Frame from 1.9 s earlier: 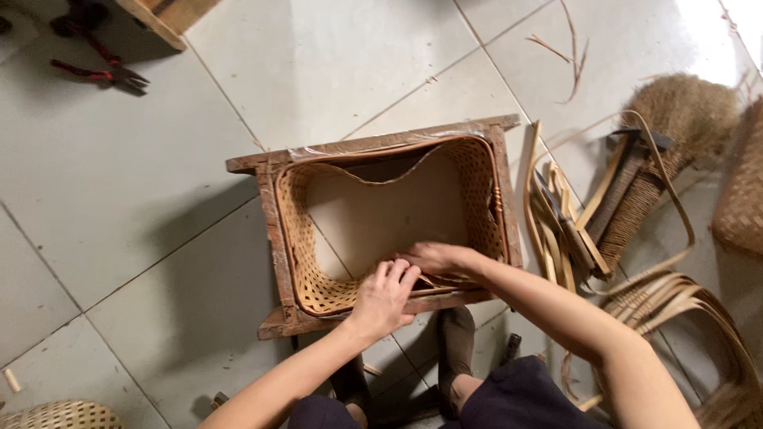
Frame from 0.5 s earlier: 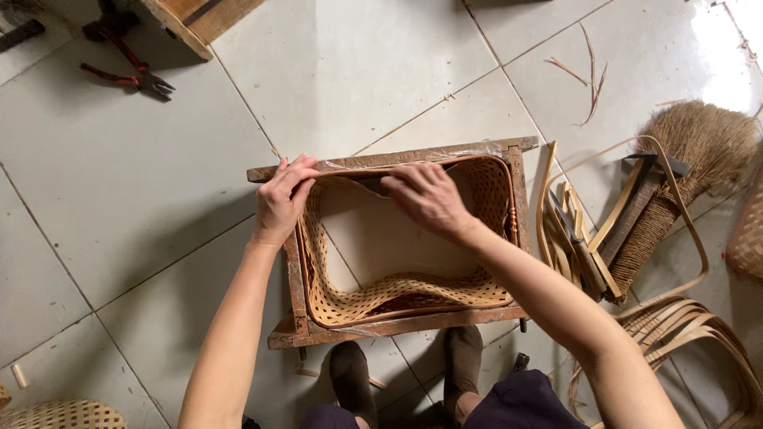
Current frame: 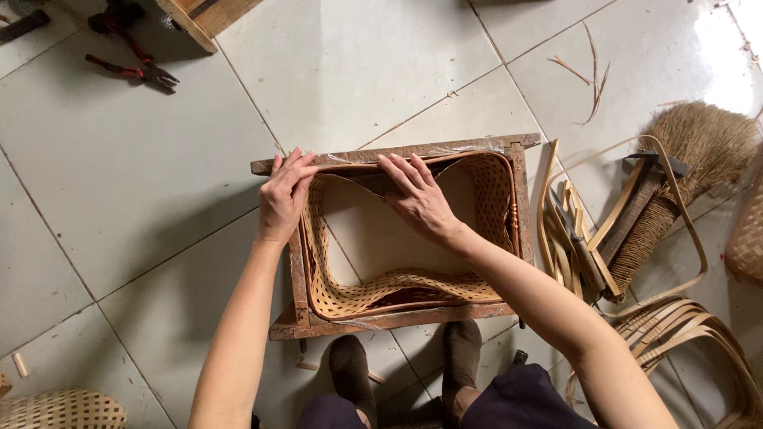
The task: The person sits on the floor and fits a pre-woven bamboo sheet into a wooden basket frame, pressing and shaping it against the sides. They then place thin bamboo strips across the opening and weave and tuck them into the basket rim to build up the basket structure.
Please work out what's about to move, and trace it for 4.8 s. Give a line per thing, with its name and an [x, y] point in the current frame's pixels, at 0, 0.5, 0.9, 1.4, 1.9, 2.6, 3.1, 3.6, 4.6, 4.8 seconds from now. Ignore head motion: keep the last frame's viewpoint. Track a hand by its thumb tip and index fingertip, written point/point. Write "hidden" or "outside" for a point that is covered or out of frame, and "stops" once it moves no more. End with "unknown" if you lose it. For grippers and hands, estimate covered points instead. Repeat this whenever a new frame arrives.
left hand: [312, 172]/[316, 168] [308, 176]/[316, 169] [376, 187]/[405, 145] [411, 199]/[407, 141] [407, 194]/[400, 143] [409, 190]/[403, 144] [407, 189]/[398, 148] [404, 182]/[397, 149] [402, 154]/[397, 151] [399, 155]/[397, 153]
right hand: [385, 203]/[394, 202] [391, 200]/[390, 195] [396, 200]/[387, 184] [490, 181]/[514, 125] [502, 160]/[493, 127] [388, 301]/[377, 291] [386, 193]/[385, 192] [387, 187]/[386, 183] [389, 202]/[381, 191] [372, 212]/[362, 200]

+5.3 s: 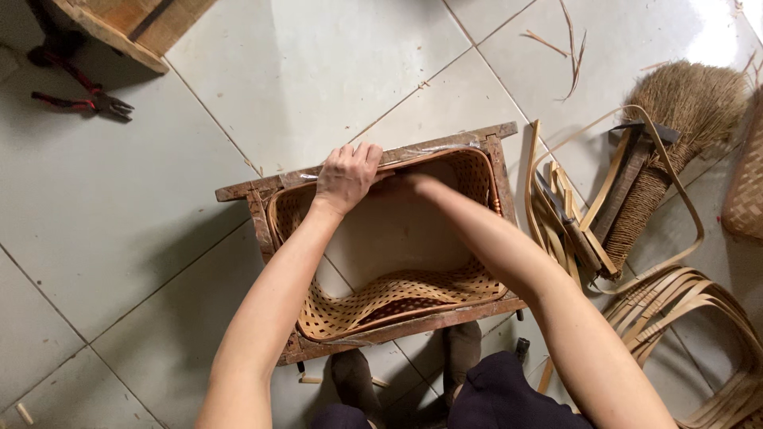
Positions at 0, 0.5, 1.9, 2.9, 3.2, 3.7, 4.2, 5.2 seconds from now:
thin bamboo strip hoop: [616, 199] [616, 199] [643, 308] [406, 233] [397, 234] [392, 228] [394, 236] [391, 236]
left hand: [375, 159]/[369, 155] [379, 162]/[370, 154] [502, 312]/[520, 268] [409, 287]/[415, 281] [408, 288]/[413, 279] [397, 280]/[398, 273] [468, 252]/[464, 216] [354, 194]/[359, 187]
right hand: [361, 198]/[348, 185] [363, 260]/[355, 253] [720, 365]/[746, 342] [428, 178]/[425, 175] [413, 174]/[417, 170] [458, 156]/[467, 159] [479, 191]/[474, 179] [485, 214]/[485, 199]

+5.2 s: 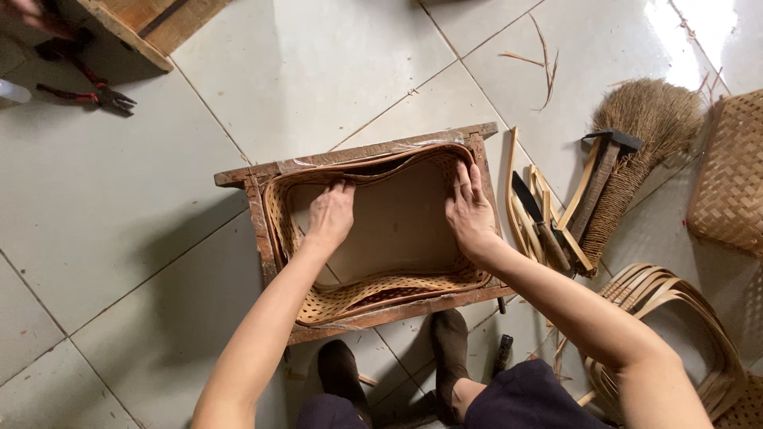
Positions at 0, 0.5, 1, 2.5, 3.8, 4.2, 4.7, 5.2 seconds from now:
left hand: [345, 192]/[349, 186] [359, 191]/[359, 196] [350, 196]/[355, 192] [320, 286]/[319, 277] [381, 310]/[381, 300] [381, 276]/[382, 271] [351, 175]/[364, 165] [354, 176]/[363, 169]
right hand: [468, 211]/[468, 198] [450, 224]/[448, 203] [388, 276]/[382, 278] [381, 273]/[375, 266] [408, 310]/[389, 296] [406, 269]/[390, 270] [401, 175]/[377, 145] [396, 171]/[371, 145]

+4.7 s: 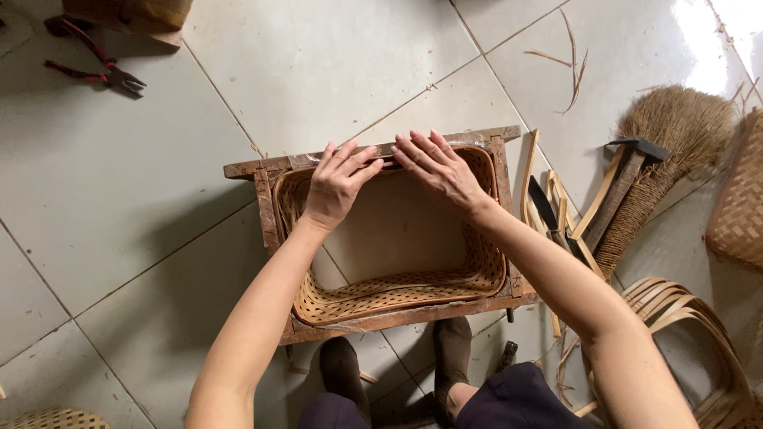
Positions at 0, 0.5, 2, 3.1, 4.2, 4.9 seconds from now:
woven bamboo sheet: [390, 236] [388, 238] [372, 247] [392, 223] stops
thin bamboo strip hoop: hidden hidden hidden hidden [672, 382] [497, 192]
left hand: [364, 172]/[377, 162] [366, 173]/[376, 166] [389, 179]/[367, 156] outside outside [319, 258]/[281, 227]
right hand: [415, 174]/[393, 143] [410, 169]/[387, 143] [376, 206]/[368, 196] [584, 351]/[582, 341] [579, 379]/[584, 376] [410, 293]/[398, 270]

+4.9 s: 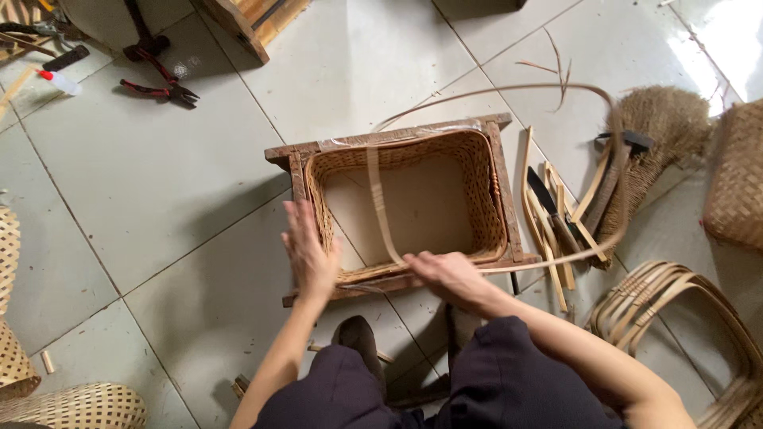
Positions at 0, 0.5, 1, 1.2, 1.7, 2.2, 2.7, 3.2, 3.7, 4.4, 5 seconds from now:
thin bamboo strip hoop: [496, 179] [434, 207] [416, 184] [413, 188] [413, 192] [411, 193] [412, 193] [407, 199] [396, 189] [400, 201] [404, 197]
left hand: [338, 243]/[307, 209] [352, 283]/[348, 275] [349, 283]/[343, 274] [358, 301]/[341, 273] [359, 299]/[340, 277] [357, 302]/[343, 277] [357, 302]/[342, 278] [360, 303]/[341, 284] [361, 305]/[340, 287] [358, 304]/[339, 283] [365, 291]/[344, 273]
right hand: [422, 276]/[410, 255] [402, 292]/[377, 274] [386, 276]/[365, 269] [386, 276]/[371, 271] [384, 279]/[365, 277] [386, 280]/[368, 277] [387, 279]/[369, 276] [487, 156]/[498, 144] [477, 138]/[485, 142] [496, 266]/[486, 232] [497, 264]/[490, 245]

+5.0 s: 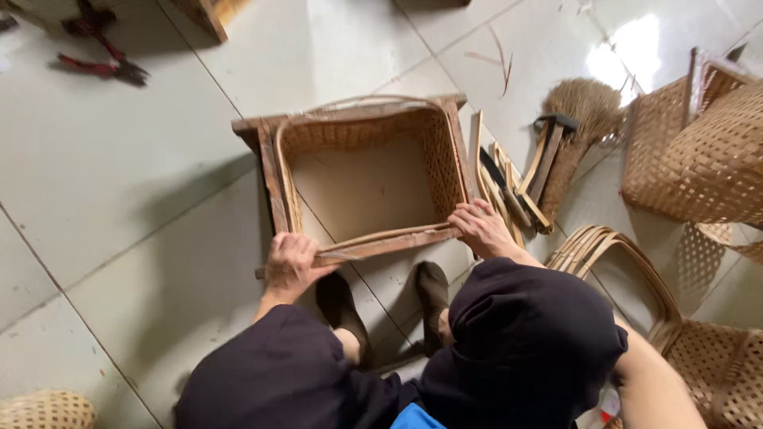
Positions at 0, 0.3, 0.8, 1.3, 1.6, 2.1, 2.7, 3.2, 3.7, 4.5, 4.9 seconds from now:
thin bamboo strip hoop: [371, 175] [376, 191] [379, 192] [371, 192] [375, 198] [372, 204] stops
left hand: [337, 266]/[315, 250] [340, 283]/[320, 262] [342, 283]/[326, 262] [342, 277]/[325, 255] [339, 284]/[322, 263] [282, 217]/[282, 220] [283, 188]/[269, 186] [287, 189]/[264, 190] [321, 180]/[325, 159] [371, 176]/[378, 166] [364, 174]/[371, 167]
right hand: [456, 235]/[450, 218] [451, 244]/[451, 238] [458, 249]/[456, 231] [447, 249]/[450, 234] [462, 222]/[455, 208] [369, 136]/[361, 130] [380, 160]/[371, 151] [387, 174]/[379, 166] [384, 172]/[376, 163] [283, 210]/[288, 203] [280, 212]/[288, 203]

